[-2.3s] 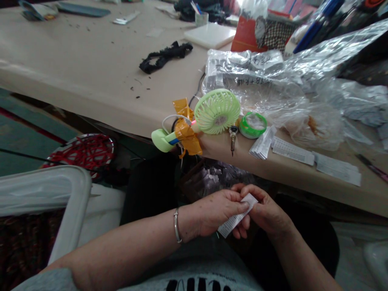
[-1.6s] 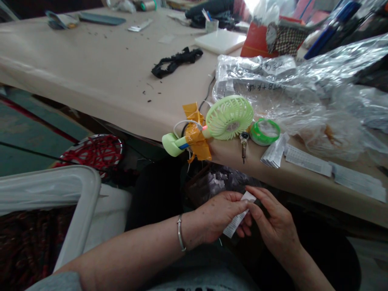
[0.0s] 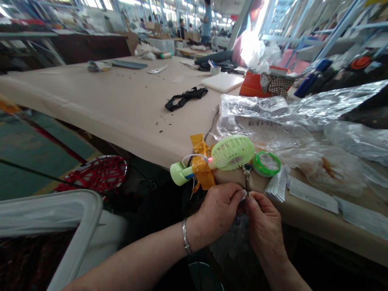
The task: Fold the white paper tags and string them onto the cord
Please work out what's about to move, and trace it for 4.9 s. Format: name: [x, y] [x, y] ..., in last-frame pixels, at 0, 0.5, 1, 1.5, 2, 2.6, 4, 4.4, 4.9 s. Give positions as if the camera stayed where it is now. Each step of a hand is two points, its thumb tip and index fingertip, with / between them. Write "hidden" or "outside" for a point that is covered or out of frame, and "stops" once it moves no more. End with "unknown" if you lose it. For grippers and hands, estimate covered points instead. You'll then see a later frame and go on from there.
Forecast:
white printed paper tags: [244, 195] [245, 196] [242, 208] [229, 225] hidden hidden hidden hidden hidden
white printed paper tags: hidden hidden hidden hidden [307, 212] [247, 254] [257, 255] [252, 251] [253, 255]
left hand: [243, 193]/[243, 205] [244, 195]/[245, 207] [239, 203]/[241, 213] [234, 212]/[233, 219] [229, 212]/[231, 214] [257, 231]/[258, 237] [272, 238]/[268, 239] [261, 229]/[263, 238] [261, 232]/[267, 241]
right hand: [247, 197]/[246, 196] [249, 199]/[247, 199] [260, 218]/[258, 209] [281, 205]/[279, 192] [309, 222]/[312, 221] [307, 231]/[308, 211] [264, 266]/[254, 264] [341, 233]/[370, 217] [363, 240]/[358, 233]

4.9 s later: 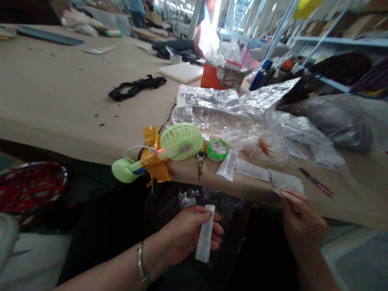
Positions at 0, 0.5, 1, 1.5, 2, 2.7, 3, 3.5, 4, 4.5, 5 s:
white printed paper tags: [206, 233] [200, 230] [201, 233] [204, 239] [202, 238] [205, 251] [201, 238] [197, 237] [192, 231] [195, 188] [197, 183]
left hand: [213, 212]/[218, 218] [208, 210]/[209, 211] [213, 212]/[211, 217] [215, 218]/[219, 228] [212, 226]/[218, 233] [221, 241]/[220, 254] [214, 226]/[213, 236] [208, 224]/[210, 233] [204, 217]/[208, 227] [194, 189]/[196, 199] [194, 180]/[195, 191]
right hand: [280, 198]/[278, 193] [206, 232]/[198, 236] [208, 236]/[199, 239] [213, 217]/[213, 213] [214, 216]/[214, 212] [218, 241]/[210, 231] [212, 223]/[209, 205] [210, 222]/[205, 207] [204, 208]/[207, 213] [198, 188]/[199, 195] [200, 183]/[201, 185]

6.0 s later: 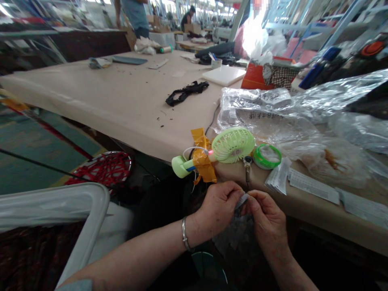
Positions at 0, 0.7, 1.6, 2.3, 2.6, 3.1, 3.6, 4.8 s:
white printed paper tags: [241, 202] [236, 226] hidden hidden hidden hidden hidden hidden
white printed paper tags: hidden hidden [291, 204] [244, 240] [246, 242] [259, 239] [261, 241] [257, 245]
left hand: [239, 192]/[243, 202] [241, 207]/[240, 213] [236, 206]/[238, 209] [251, 221]/[252, 228] [254, 224]/[255, 231] [274, 224]/[272, 226] [278, 233]/[273, 232] [269, 231]/[269, 232]
right hand: [251, 200]/[247, 200] [284, 196]/[282, 189] [301, 224]/[303, 225] [299, 204]/[310, 186] [306, 204]/[301, 197] [267, 241]/[260, 247] [264, 250]/[254, 249] [285, 254]/[273, 251]

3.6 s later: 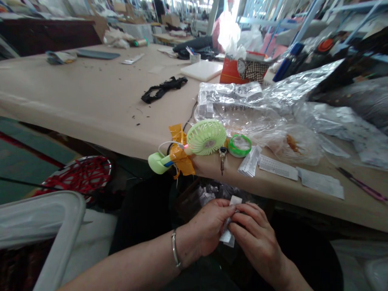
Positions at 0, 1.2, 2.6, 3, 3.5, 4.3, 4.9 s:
white printed paper tags: [230, 222] [227, 227] hidden [202, 226] [201, 224] stops
thread snips with pink handles: [361, 185] [361, 185] [343, 171] [292, 172] [190, 173] stops
right hand: [233, 229]/[225, 231] [249, 229]/[239, 229] [348, 173]/[348, 178] unknown

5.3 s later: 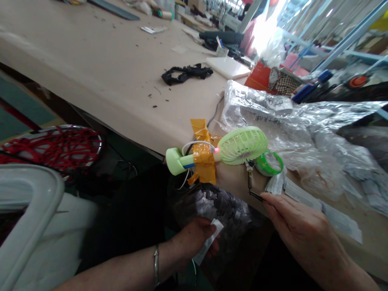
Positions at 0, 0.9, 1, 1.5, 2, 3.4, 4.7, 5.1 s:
white printed paper tags: [209, 241] [209, 242] [209, 242] [209, 241] [208, 243] [208, 243] [239, 267] [245, 286]
thread snips with pink handles: [258, 197] [259, 202] [259, 200] [257, 199] [253, 196] [247, 196] outside outside
left hand: [221, 225]/[217, 236] [221, 225]/[218, 237] [221, 224]/[217, 237] [222, 225]/[218, 237] [222, 225]/[218, 237] [221, 227]/[218, 238] [255, 245]/[253, 259] [260, 256]/[266, 280]
right hand: [269, 208]/[260, 199] [265, 210]/[260, 204] [265, 209]/[259, 202] [258, 207]/[256, 200] [251, 202]/[251, 198] [244, 202]/[244, 199] [361, 246]/[352, 222] [264, 258]/[259, 241]

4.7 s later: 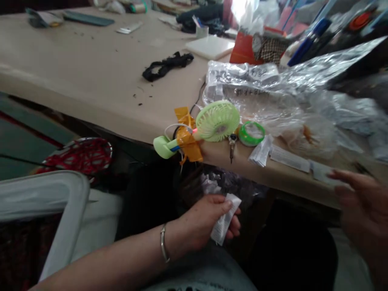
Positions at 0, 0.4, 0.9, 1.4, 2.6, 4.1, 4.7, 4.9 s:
white printed paper tags: [226, 219] [229, 230] [231, 235] [231, 236] [232, 232] [228, 173] stops
left hand: [237, 201]/[238, 213] [240, 208]/[246, 224] [239, 214]/[249, 228] [246, 221]/[247, 235] [255, 220]/[246, 233] [226, 170]/[229, 178] [226, 166]/[229, 175] [226, 165]/[229, 175]
right hand: [332, 189]/[327, 171] [245, 211]/[242, 199] [242, 211]/[236, 207] [237, 211]/[239, 217] [242, 223]/[235, 213] [231, 172]/[230, 176] [232, 168]/[231, 170] [233, 167]/[231, 171]

